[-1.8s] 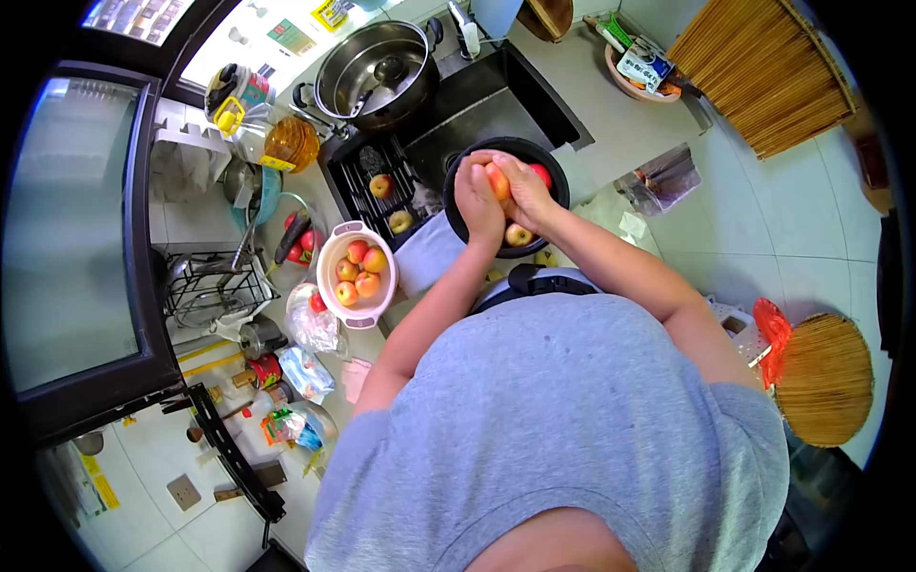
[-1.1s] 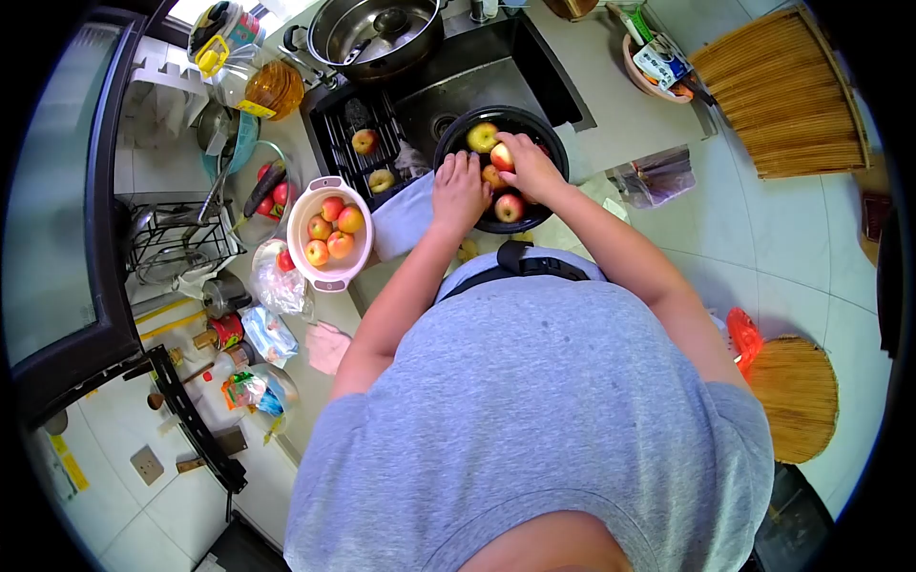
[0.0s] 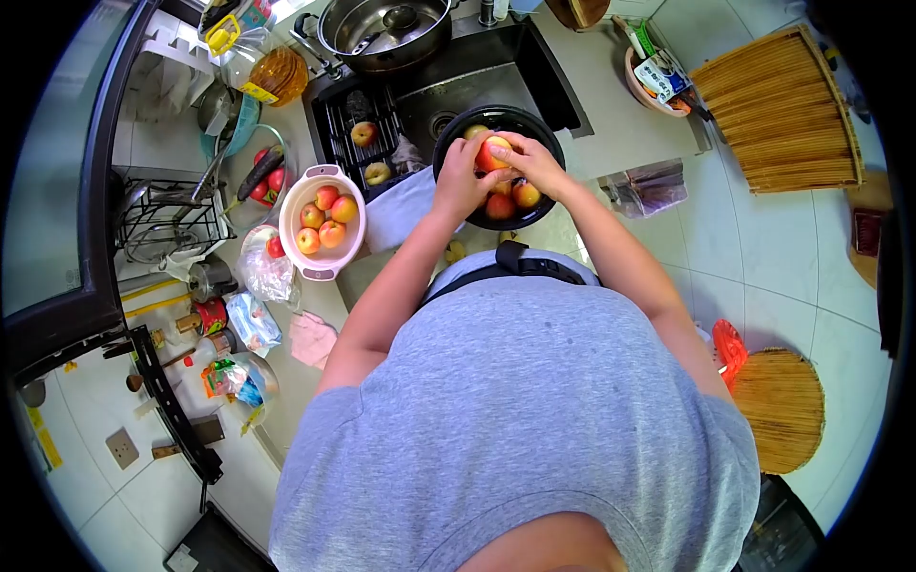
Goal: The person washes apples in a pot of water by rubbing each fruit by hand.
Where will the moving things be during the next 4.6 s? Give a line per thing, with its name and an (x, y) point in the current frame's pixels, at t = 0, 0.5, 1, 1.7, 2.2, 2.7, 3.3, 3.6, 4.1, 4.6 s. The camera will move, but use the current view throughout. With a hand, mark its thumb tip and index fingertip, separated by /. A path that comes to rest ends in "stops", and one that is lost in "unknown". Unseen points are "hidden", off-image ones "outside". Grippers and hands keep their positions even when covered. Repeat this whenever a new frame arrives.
red-yellow apple: (492, 153) (491, 156) (499, 162) (508, 147) (499, 152) (496, 162) (484, 154) (354, 168) (316, 218) (324, 222)
left hand: (506, 177)/(489, 137) (507, 177)/(493, 138) (514, 175)/(496, 141) (484, 130)/(495, 146) (482, 158)/(470, 145) (484, 195)/(472, 160) (486, 176)/(461, 142) (368, 176)/(336, 164) (325, 227)/(298, 212) (405, 173)/(401, 159)
right hand: (490, 152)/(488, 134) (498, 154)/(480, 139) (500, 140)/(495, 137) (508, 141)/(502, 133) (493, 166)/(504, 128) (504, 180)/(495, 145) (475, 175)/(477, 134) (495, 159)/(496, 133) (485, 188)/(483, 165) (479, 210)/(483, 184)

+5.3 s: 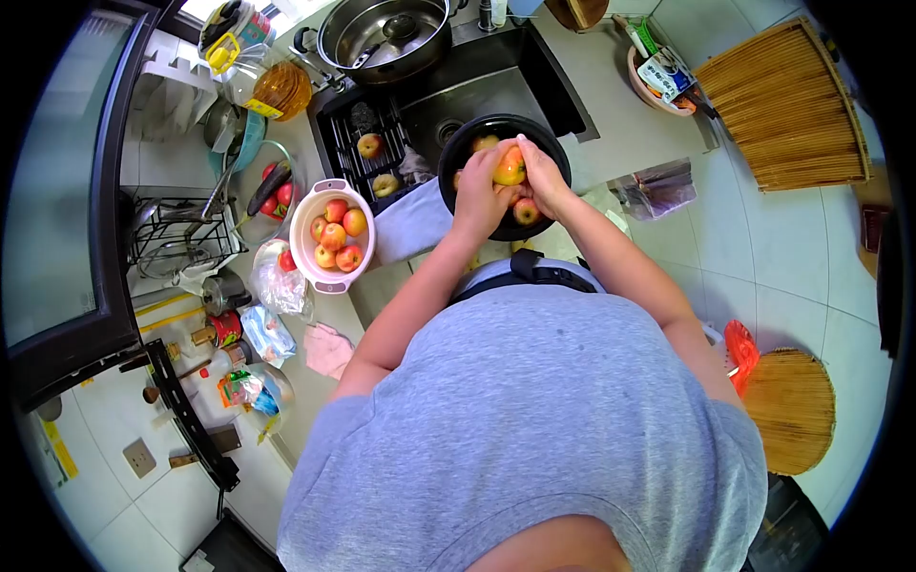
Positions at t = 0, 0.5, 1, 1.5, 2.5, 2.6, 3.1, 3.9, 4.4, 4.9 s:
red-yellow apple: (508, 164) (510, 157) (515, 161) (512, 164) (501, 173) (501, 166) (489, 165) (491, 156) (500, 168) (513, 170)
left hand: (519, 189)/(511, 143) (525, 180)/(501, 136) (523, 184)/(517, 139) (525, 186)/(513, 144) (507, 195)/(499, 162) (510, 189)/(502, 152) (503, 181)/(485, 143) (465, 135)/(489, 153) (484, 148)/(502, 169) (475, 161)/(478, 168)
right hand: (519, 138)/(501, 150) (517, 162)/(503, 139) (518, 151)/(501, 139) (517, 164)/(499, 153) (515, 188)/(526, 158) (505, 177)/(520, 147) (498, 136)/(481, 138) (484, 155)/(483, 138) (508, 143)/(493, 144) (502, 167)/(521, 150)

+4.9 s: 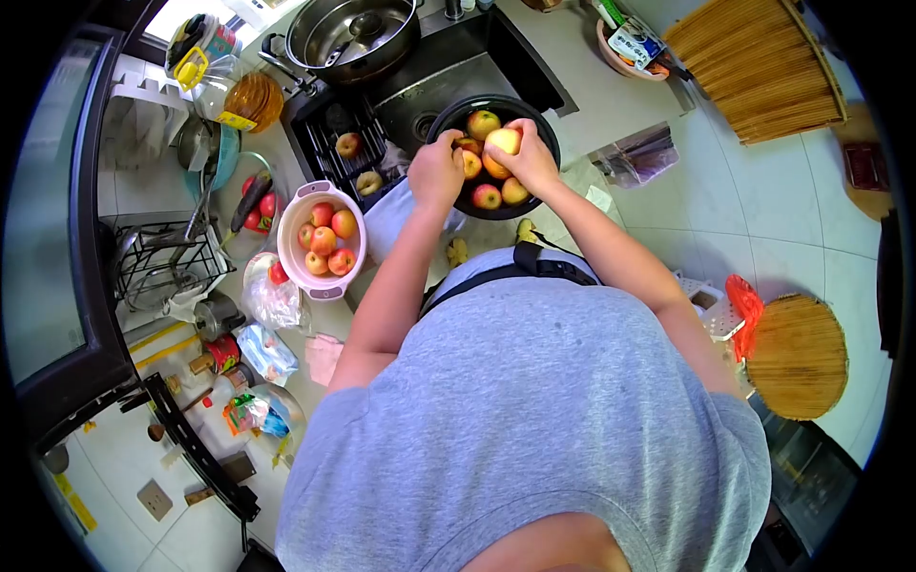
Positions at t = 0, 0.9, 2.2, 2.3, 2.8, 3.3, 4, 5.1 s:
red-yellow apple: (502, 146) (481, 150) (320, 207) stops
bright red and yellow apple: hidden hidden (502, 132) (502, 132) (508, 149) (489, 139) (480, 125) (496, 137)
left hand: (463, 142)/(466, 149) (490, 176)/(470, 147) (329, 204)/(305, 195) (342, 188)/(324, 175) (472, 162)/(472, 151) (472, 120)/(498, 138) (489, 137)/(469, 113) (497, 157)/(490, 122)
right hand: (490, 145)/(506, 127) (494, 165)/(476, 132) (526, 144)/(517, 123) (523, 147)/(512, 118) (512, 150)/(503, 131) (487, 146)/(480, 118) (498, 123)/(484, 110) (517, 138)/(491, 120)

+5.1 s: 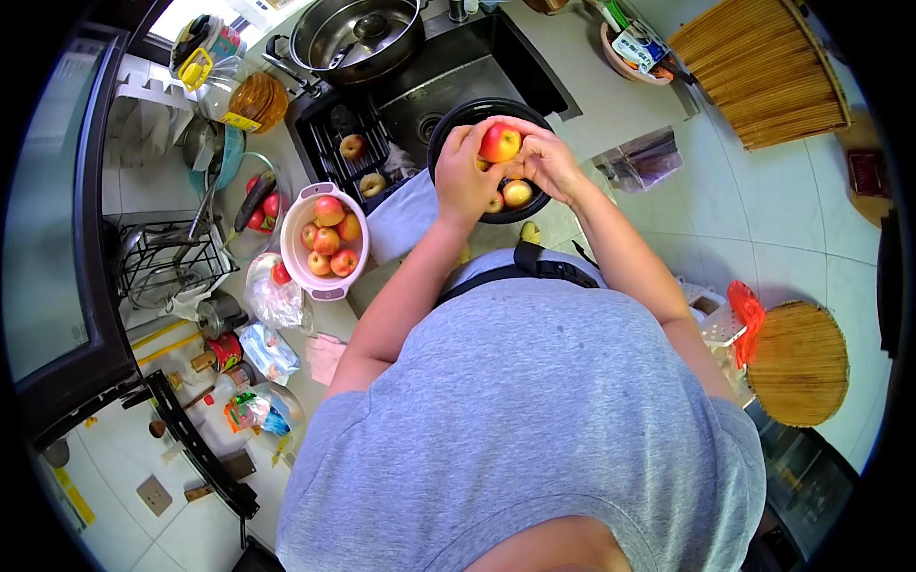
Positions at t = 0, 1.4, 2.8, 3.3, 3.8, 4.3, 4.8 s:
bright red and yellow apple: (498, 142) (492, 141) (495, 145) (507, 152) (485, 150) (351, 207) (343, 249)
left hand: (498, 162)/(491, 126) (515, 151)/(496, 118) (485, 120)/(496, 123) (443, 141)/(442, 131) (485, 161)/(466, 137) (369, 209)/(340, 198) (348, 256)/(323, 241)
right hand: (519, 143)/(493, 124) (496, 118)/(490, 144) (506, 115)/(484, 132) (507, 167)/(499, 135) (499, 162)/(476, 120) (505, 167)/(502, 126) (491, 186)/(497, 145)

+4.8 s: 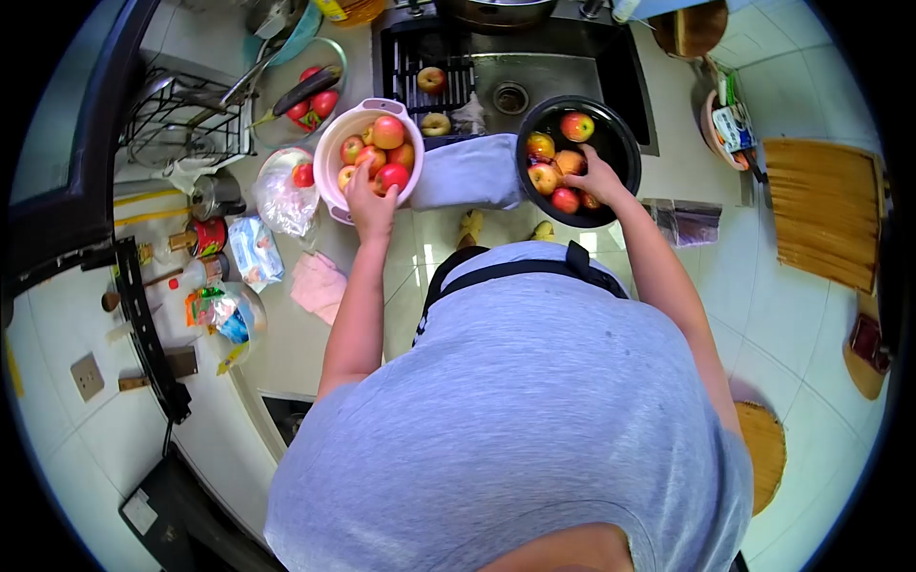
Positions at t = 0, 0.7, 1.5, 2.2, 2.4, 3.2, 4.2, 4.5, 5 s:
orange bell pepper: (570, 164) (585, 152) (587, 149) (591, 157) (582, 157) (584, 150) (578, 141) (577, 135) (573, 128)
left hand: (392, 186)/(374, 160) (571, 140)/(564, 117) (588, 136)/(586, 129) (610, 167)/(597, 137) (584, 140)/(579, 142) (566, 120)/(585, 152) (566, 118)/(575, 134) (569, 115)/(571, 129) (564, 106)/(573, 122)
right hand: (562, 182)/(580, 147) (583, 181)/(594, 132) (599, 144)/(604, 129) (618, 137)/(599, 136) (604, 133)/(589, 134) (601, 152)/(592, 128) (612, 148)/(605, 144) (599, 153)/(608, 151) (655, 148)/(646, 147)

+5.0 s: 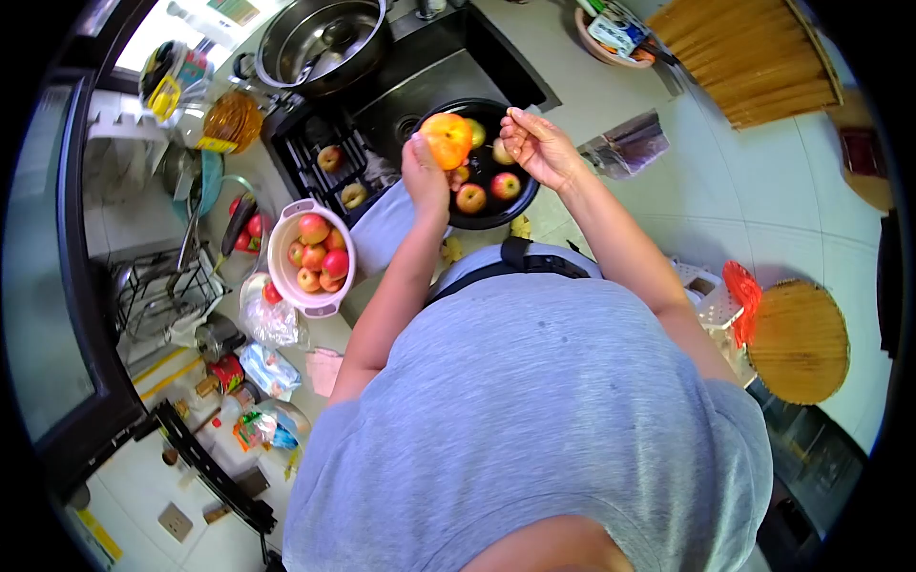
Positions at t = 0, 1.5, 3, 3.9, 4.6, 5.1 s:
orange bell pepper: (445, 140) (472, 173) (468, 147) (467, 152) (468, 154) (450, 146)
left hand: (413, 134)/(437, 138) (461, 171)/(450, 156) (454, 151)/(449, 147) (466, 152)/(447, 159) (471, 153)/(452, 133) (410, 139)/(431, 129)
right hand: (519, 114)/(510, 118) (485, 188)/(459, 153) (476, 178)/(460, 122) (465, 138)/(462, 127) (474, 113)/(461, 121) (453, 138)/(446, 123)

